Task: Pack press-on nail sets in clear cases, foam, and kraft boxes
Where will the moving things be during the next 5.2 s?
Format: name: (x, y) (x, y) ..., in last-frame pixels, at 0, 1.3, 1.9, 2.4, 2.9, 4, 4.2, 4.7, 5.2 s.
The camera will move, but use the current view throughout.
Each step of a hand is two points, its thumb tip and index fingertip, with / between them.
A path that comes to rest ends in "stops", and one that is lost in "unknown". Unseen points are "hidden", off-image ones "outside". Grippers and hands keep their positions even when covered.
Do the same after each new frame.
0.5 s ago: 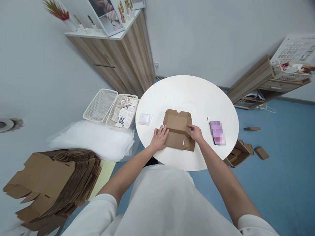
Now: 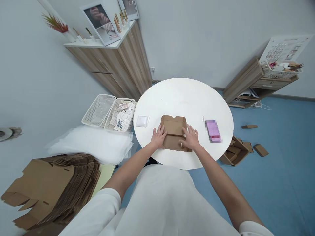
kraft cardboard mailer box: (174, 134) (170, 135) (168, 137) (168, 137) (168, 137) (172, 135) (172, 135) (171, 135) (177, 128)
left hand: (164, 149)/(167, 132) (160, 145)/(158, 141) (158, 143)/(156, 140) (157, 142)/(156, 140) (160, 157)/(158, 137) (168, 156)/(161, 136) (166, 156)/(157, 139) (158, 146)/(161, 144) (165, 137)/(167, 135)
right hand: (181, 140)/(182, 129) (175, 151)/(174, 135) (173, 157)/(171, 138) (175, 159)/(170, 139) unknown

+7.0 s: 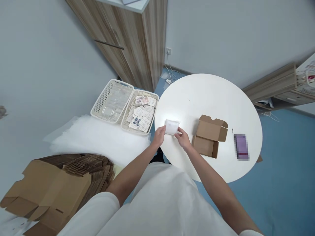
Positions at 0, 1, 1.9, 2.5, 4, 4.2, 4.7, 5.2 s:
kraft cardboard mailer box: (209, 137) (209, 137) (208, 138) (209, 144) (202, 155) (200, 157) (202, 157) (198, 155)
white foam-wrapped packet: (172, 127) (210, 148) (211, 149) (211, 149) hidden hidden hidden hidden
left hand: (164, 128)/(166, 126) (208, 149)/(203, 150) (196, 125)/(194, 127) (195, 132)/(198, 133) (193, 158)/(192, 149) (191, 153)/(191, 147) (194, 154)/(194, 146) (189, 153)/(186, 144)
right hand: (176, 134)/(176, 126) (208, 155)/(207, 146) (233, 135)/(219, 133) (237, 143)/(221, 139) (217, 168)/(216, 157) (218, 166)/(215, 157) (218, 164)/(214, 157) (213, 165)/(212, 157)

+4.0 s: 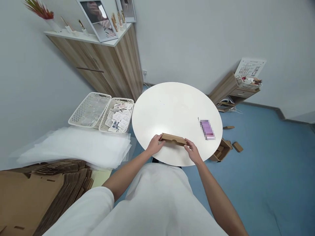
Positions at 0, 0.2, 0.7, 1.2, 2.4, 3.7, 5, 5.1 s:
left hand: (165, 142)/(165, 136) (163, 139)/(164, 135) (165, 139)/(165, 133) (162, 140)/(160, 135) (169, 140)/(168, 136) (231, 147)/(225, 139) (127, 161)/(123, 158) (125, 159)/(121, 156)
right hand: (185, 146)/(185, 140) (186, 144)/(184, 140) (185, 143)/(183, 139) (182, 144)/(183, 141) (185, 144)/(186, 142) (245, 159)/(243, 155) (141, 146)/(139, 143) (139, 143)/(136, 141)

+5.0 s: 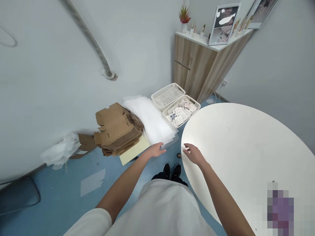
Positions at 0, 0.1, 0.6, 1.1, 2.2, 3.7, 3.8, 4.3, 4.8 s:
card of pink press-on nails: hidden hidden hidden (179, 120) (197, 138) (216, 177) (214, 175) (199, 158) (190, 143)
left hand: (166, 150)/(164, 144) (166, 147)/(164, 141) (175, 120)/(174, 118) (179, 119)/(179, 118) (193, 136)/(192, 136) (214, 171)/(214, 171) (213, 173)/(213, 168) (196, 163)/(199, 154) (185, 144)/(190, 140)
right hand: (184, 149)/(183, 144) (184, 145)/(183, 141) (181, 124)/(180, 122) (179, 121)/(181, 118) (204, 139)/(204, 136) (217, 189)/(227, 178) (216, 188)/(226, 177) (200, 167)/(207, 158) (191, 150)/(197, 142)

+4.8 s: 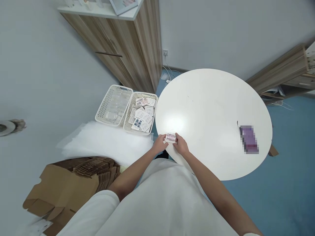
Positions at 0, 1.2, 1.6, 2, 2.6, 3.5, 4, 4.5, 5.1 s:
card of pink press-on nails: (170, 138) (167, 126) stops
clear hinged plastic case: hidden hidden hidden hidden hidden (117, 121) (118, 120) (114, 118) (122, 126)
left hand: (167, 144)/(169, 136) (163, 134)/(162, 126) (165, 141)/(163, 134) (169, 160)/(166, 152) (122, 141)/(119, 134) (115, 130)/(119, 129) (115, 119)/(111, 115) (112, 119)/(108, 113) (116, 127)/(117, 123)
right hand: (175, 144)/(176, 133) (171, 135)/(173, 127) (177, 147)/(177, 140) (181, 155)/(179, 151) (134, 134)/(135, 131) (122, 118)/(121, 117) (121, 120)/(120, 119) (118, 120)/(115, 118) (126, 128)/(130, 116)

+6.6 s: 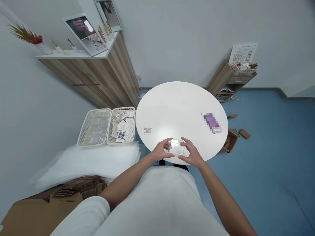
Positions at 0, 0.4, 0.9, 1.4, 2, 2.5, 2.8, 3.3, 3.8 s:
card of pink press-on nails: (148, 130) (148, 130) (148, 130) (148, 130) (148, 130) (148, 130) (148, 130) (149, 132) (153, 134)
clear hinged plastic case: (176, 147) (181, 144) (185, 142) (183, 138) (181, 134) stops
left hand: (175, 157)/(174, 139) (180, 154)/(179, 137) (182, 146)/(179, 136) (180, 146)/(176, 139) (179, 142)/(176, 137) (168, 141)/(165, 136) (146, 137)/(144, 128) (144, 135)/(146, 128) (151, 139)/(151, 129)
right hand: (180, 157)/(180, 145) (185, 154)/(185, 143) (190, 136)/(188, 136) (189, 144)/(188, 138) (187, 142)/(186, 135) (185, 138)/(184, 134) (159, 137)/(158, 130) (154, 135)/(151, 128) (160, 138)/(157, 129)

